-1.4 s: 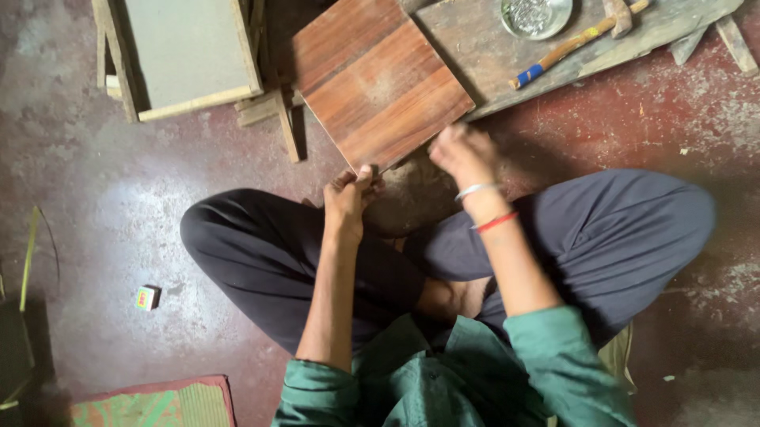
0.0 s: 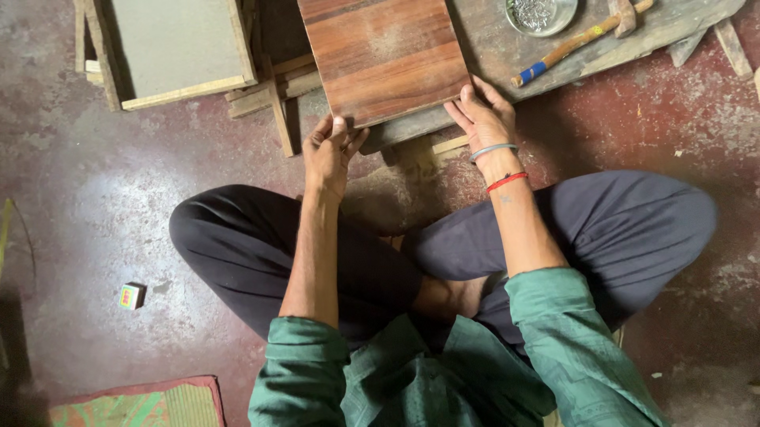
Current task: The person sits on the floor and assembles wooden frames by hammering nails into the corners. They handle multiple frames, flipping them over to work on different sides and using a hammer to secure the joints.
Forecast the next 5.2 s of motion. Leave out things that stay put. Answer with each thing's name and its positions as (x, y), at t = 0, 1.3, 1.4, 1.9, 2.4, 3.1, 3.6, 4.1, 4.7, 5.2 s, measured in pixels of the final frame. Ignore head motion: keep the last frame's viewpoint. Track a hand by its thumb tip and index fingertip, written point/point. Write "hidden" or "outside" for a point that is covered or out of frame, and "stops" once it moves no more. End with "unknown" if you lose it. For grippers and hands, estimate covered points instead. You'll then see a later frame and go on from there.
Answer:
reddish-brown wood-grain framed panel: (382, 45) (390, 53) (390, 54) (388, 53) (389, 53) (392, 57) (391, 47) (394, 48) (403, 51) (405, 52)
left hand: (339, 119)/(343, 110) (357, 129)/(338, 118) (357, 131)/(338, 118) (356, 129)/(338, 120) (357, 132)/(341, 121) (356, 132)/(344, 124) (350, 133)/(342, 119) (355, 131)/(346, 118) (364, 131)/(353, 120) (364, 131)/(354, 119)
right hand: (466, 90)/(466, 76) (470, 104)/(465, 80) (469, 104)/(465, 79) (473, 99)/(468, 73) (473, 100)/(485, 61) (471, 92)/(479, 68) (471, 98)/(479, 75) (475, 103)/(482, 79) (479, 101)/(486, 83) (479, 100)/(485, 84)

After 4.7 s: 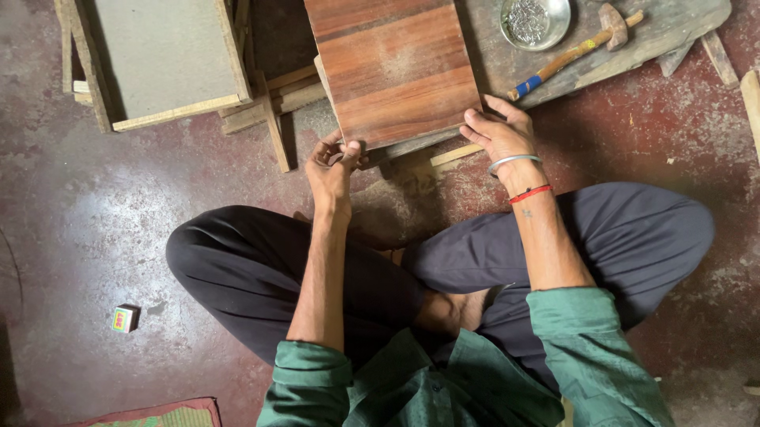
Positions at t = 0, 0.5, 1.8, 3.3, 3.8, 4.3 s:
reddish-brown wood-grain framed panel: (394, 64) (396, 64) (391, 63) (380, 52) hidden hidden
left hand: (356, 144)/(345, 133) (356, 144)/(345, 131) (350, 149)/(344, 133) (353, 149)/(343, 131) (326, 115)/(321, 95) (343, 115)/(340, 97)
right hand: (470, 113)/(477, 95) (470, 112)/(476, 96) (472, 107)/(476, 93) (462, 114)/(465, 109) unknown

